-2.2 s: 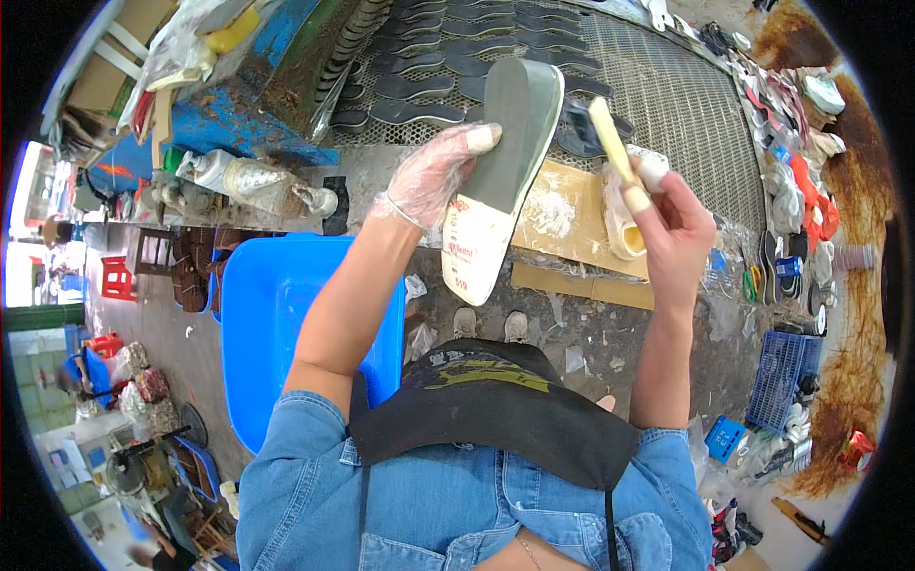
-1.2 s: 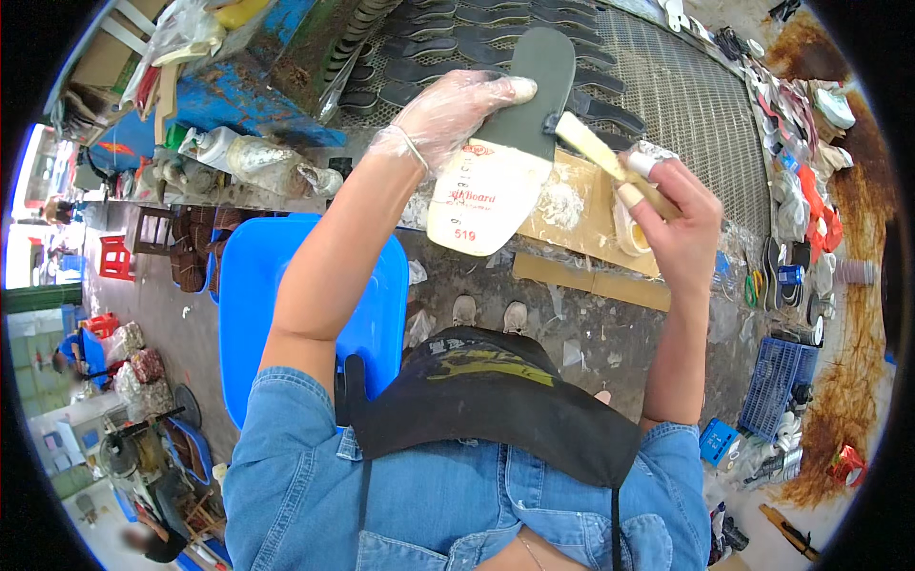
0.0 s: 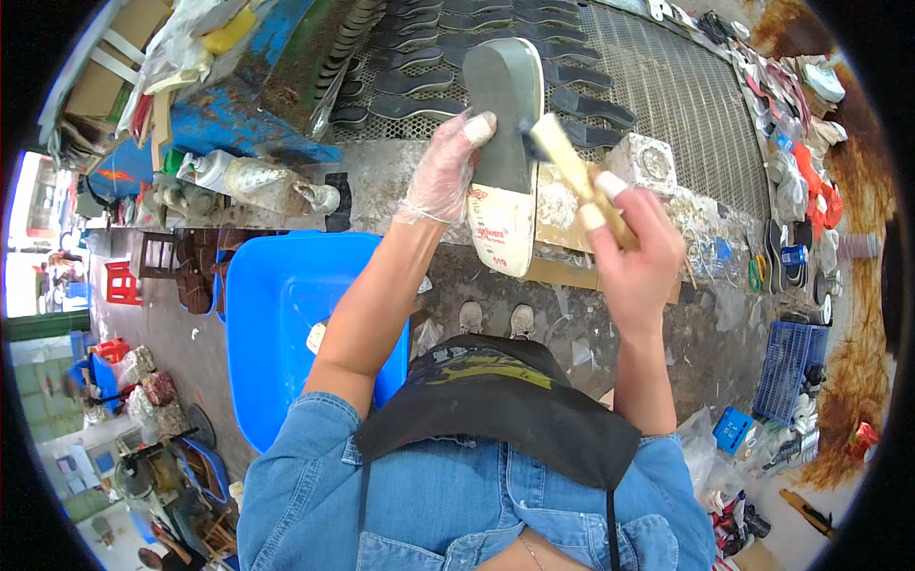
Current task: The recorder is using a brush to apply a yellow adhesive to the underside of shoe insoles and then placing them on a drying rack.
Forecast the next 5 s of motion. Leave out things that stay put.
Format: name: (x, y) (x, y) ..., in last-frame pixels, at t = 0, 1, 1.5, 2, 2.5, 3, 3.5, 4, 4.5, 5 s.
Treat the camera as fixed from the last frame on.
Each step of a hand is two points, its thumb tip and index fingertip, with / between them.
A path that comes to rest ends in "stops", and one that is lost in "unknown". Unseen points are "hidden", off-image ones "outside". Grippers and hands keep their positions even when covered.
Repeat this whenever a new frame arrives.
glue brush with cream handle and black bristles: (579, 177) (654, 202) (632, 178) (611, 159) (619, 220) (611, 185) (613, 197) (659, 256) (637, 243) (644, 224)
black insole with grey and white underside: (505, 160) (476, 104) (519, 232) (514, 200) (532, 204) (549, 207) (573, 219) (557, 213) (585, 199) (574, 177)
left hand: (484, 119)/(509, 111) (476, 138)/(465, 95) (491, 244)/(506, 249) (516, 191)/(519, 184) (533, 186)/(546, 172) (553, 192)/(564, 167) (571, 207)/(582, 181) (557, 196)/(557, 186) (583, 187)/(583, 167) (570, 157)/(574, 133)
right hand: (597, 218)/(604, 188) (644, 234)/(648, 212) (546, 174)/(543, 175) (599, 179)/(610, 165) (624, 236)/(629, 214) (629, 207)/(637, 189) (626, 223)/(634, 202) (667, 272)/(674, 262) (643, 262)/(646, 249) (657, 238)/(662, 214)

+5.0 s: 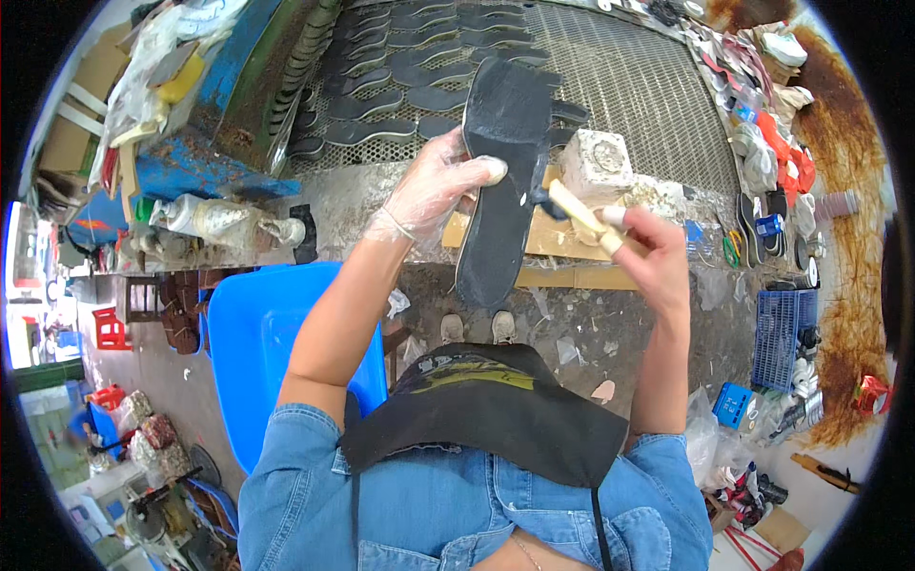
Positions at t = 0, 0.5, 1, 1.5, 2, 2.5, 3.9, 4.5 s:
glue brush with cream handle and black bristles: (589, 220) (559, 239) (565, 167) (529, 151) (519, 156) (537, 192) (714, 227) (720, 137)
black insole with grey and white underside: (506, 186) (481, 146) (441, 145) (483, 220) (466, 209) (467, 209) (651, 181) (655, 126)
left hand: (497, 167)/(503, 141) (470, 124)/(467, 113) (435, 145)/(425, 126) (475, 218)/(453, 140) (467, 196)/(445, 163) (449, 157)/(450, 142) (677, 124)/(669, 125) (682, 77)/(665, 80)
right hand: (604, 232)/(607, 207) (579, 260)/(578, 229) (557, 185)/(563, 170) (525, 198)/(529, 154) (541, 184)/(545, 162) (560, 221)/(566, 197) (735, 242)/(739, 225) (733, 161)/(740, 149)

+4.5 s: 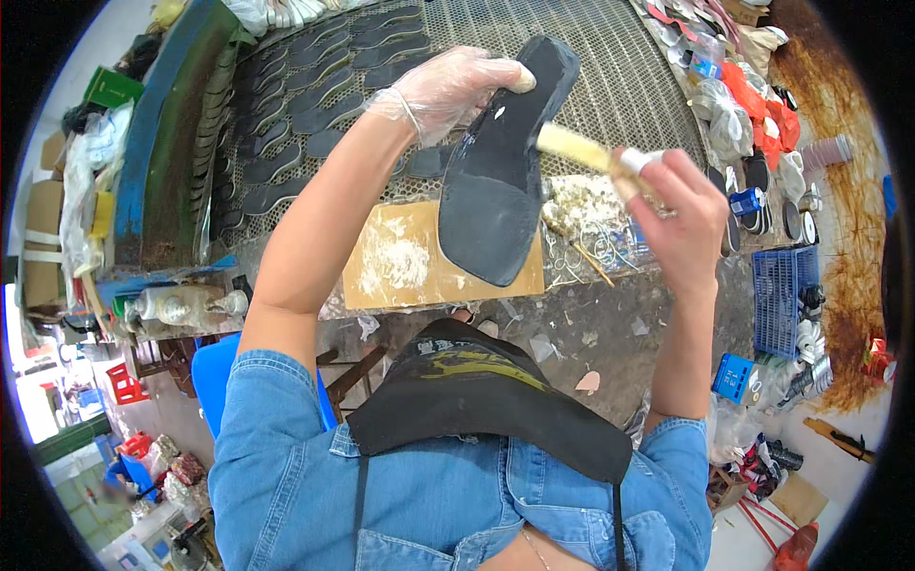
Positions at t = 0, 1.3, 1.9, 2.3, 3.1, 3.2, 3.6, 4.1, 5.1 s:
glue brush with cream handle and black bristles: (600, 158) (630, 293) (551, 258) (367, 341) (328, 320) (318, 298) (345, 244) (396, 271) (486, 295)
black insole with grey and white underside: (505, 160) (554, 157) stops
black insole with grey and white underside: (266, 423) (266, 423) (266, 423) (266, 423) (235, 382) (226, 350) (299, 327) (349, 368) (352, 315)
left hand: (526, 79)/(508, 88) (577, 144)/(579, 130) (368, 190)/(373, 183) (327, 435)/(323, 431) (238, 386)/(210, 375) (218, 387)/(190, 368) (265, 384)/(248, 340) (321, 357)/(368, 337) (332, 314)/(340, 289)
right hand: (627, 192)/(636, 172) (623, 303)/(619, 296) (560, 276)/(545, 263) (380, 349)/(370, 335) (333, 343)/(336, 328) (319, 324)/(322, 311) (338, 277)/(346, 265) (395, 315)/(401, 280) (500, 313)/(506, 294)

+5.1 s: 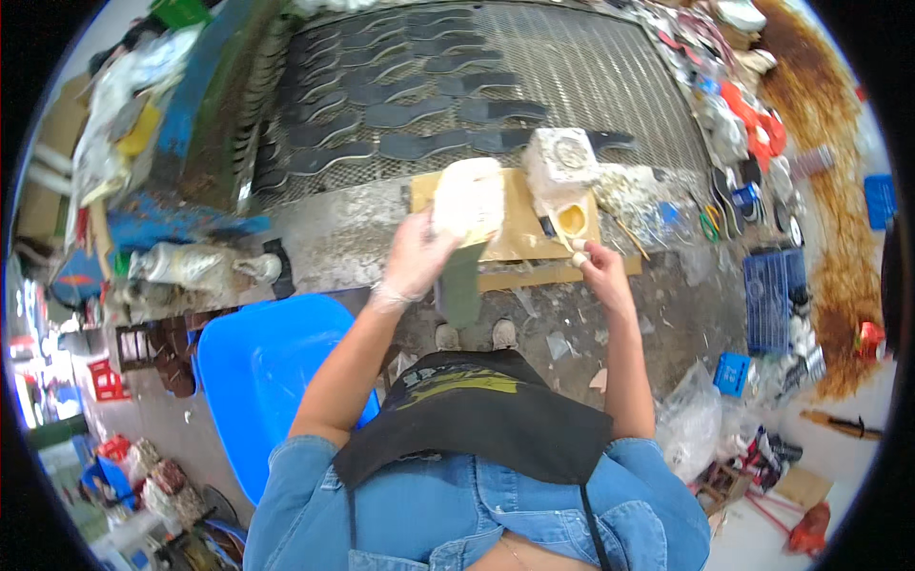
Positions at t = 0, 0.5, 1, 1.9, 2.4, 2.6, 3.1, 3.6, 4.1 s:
glue brush with cream handle and black bristles: (566, 243) (485, 168) (450, 169) (511, 179) (495, 259) (492, 227) (509, 267) (482, 257) (530, 257)
black insole with grey and white underside: (465, 240) (431, 251) (407, 245) (400, 238) (410, 231) (412, 228) (408, 226) (413, 239) (407, 232)
left hand: (451, 232)/(454, 213) (438, 244)/(437, 213) (409, 244)/(405, 213) (372, 203)/(392, 166) (377, 181)/(403, 164) (377, 169)/(406, 158) (379, 172)/(406, 162) (398, 176)/(428, 170) (380, 177)/(402, 178)
right hand: (581, 257)/(583, 242) (516, 209)/(512, 175) (488, 206)/(485, 172) (526, 225)/(524, 187) (524, 270)/(508, 234) (517, 255)/(506, 220) (529, 278)/(510, 244) (510, 262)/(506, 232) (547, 275)/(541, 245)

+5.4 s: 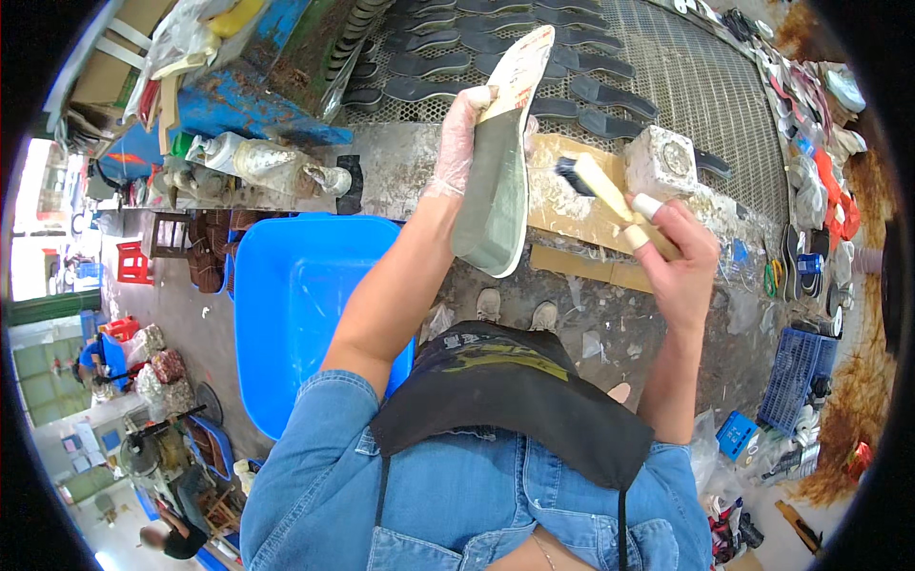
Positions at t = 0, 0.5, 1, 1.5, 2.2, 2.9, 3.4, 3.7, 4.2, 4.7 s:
glue brush with cream handle and black bristles: (620, 206) (573, 225) (570, 211) (595, 200) (665, 130) (623, 150) (608, 145) (634, 166) (674, 258) (655, 245)
black insole with grey and white underside: (502, 150) (491, 145) (511, 105) (517, 111) (537, 119) (492, 161) (504, 156) (530, 175) (530, 171) (552, 187)
left hand: (492, 88)/(518, 101) (475, 88)/(498, 87) (452, 96)/(467, 79) (461, 112)/(469, 91) (472, 139)/(501, 115) (495, 181)/(482, 159) (487, 182)/(470, 158) (518, 193)/(520, 167) (525, 164)/(530, 154) (541, 164)/(553, 162)
right hand: (623, 234)/(629, 198) (581, 250)/(584, 217) (582, 236)/(592, 210) (606, 218)/(620, 191) (593, 148)/(652, 116) (623, 177)/(632, 161) (626, 169)/(629, 147) (635, 195)/(641, 170) (680, 274)/(689, 264) (663, 268)/(665, 254)

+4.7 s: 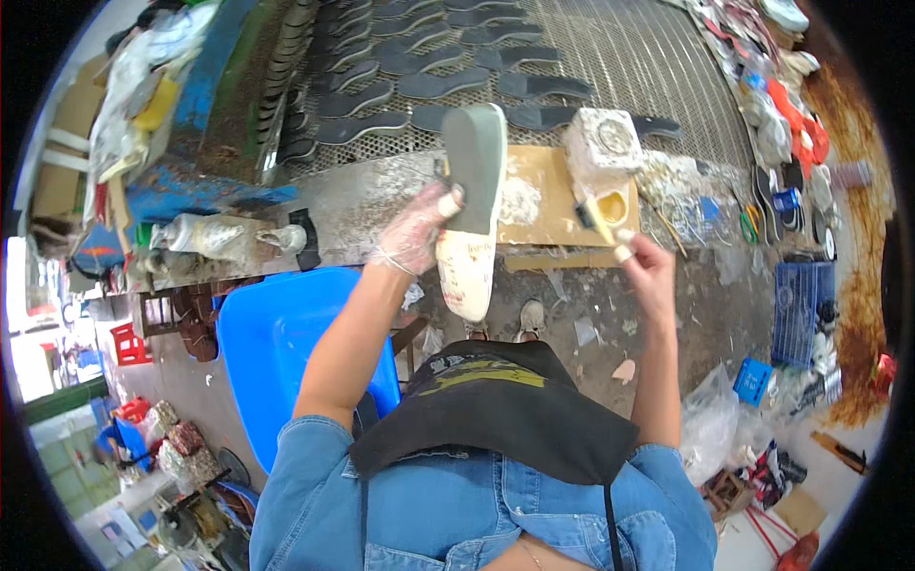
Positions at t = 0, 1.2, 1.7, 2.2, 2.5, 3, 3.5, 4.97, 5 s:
glue brush with cream handle and black bristles: (605, 231) (569, 197) (550, 170) (531, 246) (557, 196) (518, 189) (522, 244) (512, 204) (505, 207)
black insole with grey and white underside: (473, 208) (444, 195) (433, 182) (429, 140) (423, 158) (436, 190) (431, 177) (453, 233) (454, 235)
left hand: (452, 191)/(471, 181) (441, 163)/(452, 153) (438, 147)/(444, 137) (406, 103)/(429, 106) (396, 132)/(432, 124) (414, 179)/(435, 142) (414, 140)/(442, 146) (456, 220)/(458, 213) (457, 221)/(460, 216)
right hand: (617, 253)/(618, 237) (581, 227)/(590, 193) (568, 208)/(574, 172) (538, 288)/(537, 255) (558, 246)/(565, 208) (549, 222)/(560, 191) (539, 266)/(539, 228) (530, 227)/(532, 198) (525, 225)/(526, 198)

